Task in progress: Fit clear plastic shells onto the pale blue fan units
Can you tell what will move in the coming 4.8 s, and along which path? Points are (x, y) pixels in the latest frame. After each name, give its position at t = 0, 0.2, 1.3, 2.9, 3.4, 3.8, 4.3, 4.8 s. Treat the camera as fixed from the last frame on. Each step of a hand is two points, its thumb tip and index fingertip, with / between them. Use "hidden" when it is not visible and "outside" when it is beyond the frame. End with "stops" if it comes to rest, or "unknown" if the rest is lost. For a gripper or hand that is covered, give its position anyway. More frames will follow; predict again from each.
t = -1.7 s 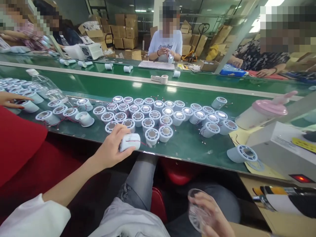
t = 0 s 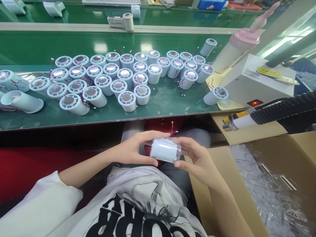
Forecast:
pale blue fan unit: (164, 150) (164, 150) (166, 151) hidden (128, 34) stops
clear plastic shell: (168, 151) (169, 151) (169, 152) hidden (128, 36) stops
pale blue fan unit: (127, 101) (127, 101) (127, 101) (127, 101) (127, 101) (127, 107) (144, 149) (157, 145)
clear plastic shell: hidden hidden hidden hidden hidden hidden (164, 134) (164, 146)
right hand: (173, 163)/(174, 142) (174, 161)/(173, 143) (175, 136)/(164, 159) (257, 180)/(259, 178) unknown

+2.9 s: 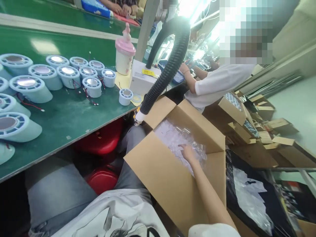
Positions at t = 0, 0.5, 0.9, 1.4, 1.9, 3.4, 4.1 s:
pale blue fan unit: outside outside outside (31, 233) (60, 203) (45, 222) (42, 225)
clear plastic shell: hidden hidden hidden (42, 196) (43, 219) (29, 236) (35, 232)

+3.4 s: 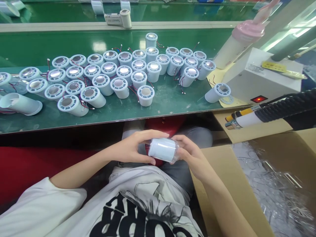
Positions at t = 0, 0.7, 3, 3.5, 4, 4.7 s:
pale blue fan unit: (162, 149) (164, 150) (129, 5) stops
clear plastic shell: (166, 151) (168, 151) (129, 10) stops
pale blue fan unit: (146, 95) (146, 95) (145, 95) (150, 109) (152, 138) (156, 141)
left hand: (155, 165)/(169, 135) (155, 165)/(171, 138) (158, 95)/(141, 90) (151, 112)/(149, 98) (162, 121)/(161, 132) (164, 141)/(165, 137)
right hand: (175, 147)/(171, 141) (174, 134)/(161, 153) unknown

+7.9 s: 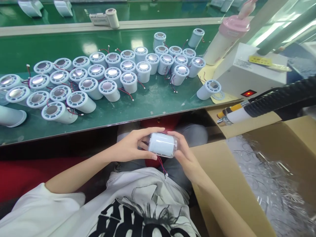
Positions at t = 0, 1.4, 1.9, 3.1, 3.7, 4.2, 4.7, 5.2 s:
pale blue fan unit: (162, 145) (210, 129) (211, 135) hidden (148, 29) stops
clear plastic shell: (165, 145) (214, 132) (214, 138) hidden (152, 30) stops
pale blue fan unit: (109, 90) (109, 90) (109, 90) (109, 90) (109, 90) (114, 97) (155, 140) (164, 142)
clear plastic shell: hidden hidden hidden hidden hidden hidden (171, 136) (171, 144)
left hand: (158, 159)/(165, 129) (212, 128)/(203, 121) (200, 142)/(213, 123) unknown
right hand: (175, 145)/(166, 136) (199, 141)/(212, 124) (215, 146)/(209, 130) (248, 155)/(252, 153) unknown

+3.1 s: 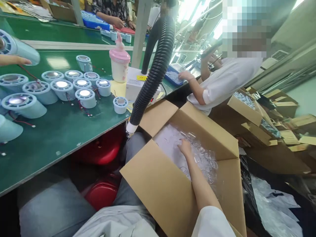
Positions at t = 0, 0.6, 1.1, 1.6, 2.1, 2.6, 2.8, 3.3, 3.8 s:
pale blue fan unit: outside outside outside (40, 215) (55, 209) (50, 209) (47, 214) (49, 219) (54, 218)
clear plastic shell: hidden hidden hidden (83, 182) (81, 196) (80, 194) (80, 196) (81, 200) (82, 202)

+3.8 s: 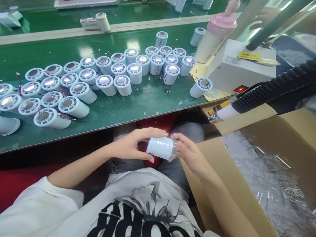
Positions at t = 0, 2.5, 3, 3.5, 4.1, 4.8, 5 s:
pale blue fan unit: (160, 147) hidden (187, 38) stops
clear plastic shell: (165, 149) hidden (189, 39) stops
pale blue fan unit: (106, 85) (106, 85) (101, 87) (107, 106) (125, 113) (159, 144) (162, 145)
clear plastic shell: hidden hidden hidden hidden (175, 150) (166, 146) (168, 147)

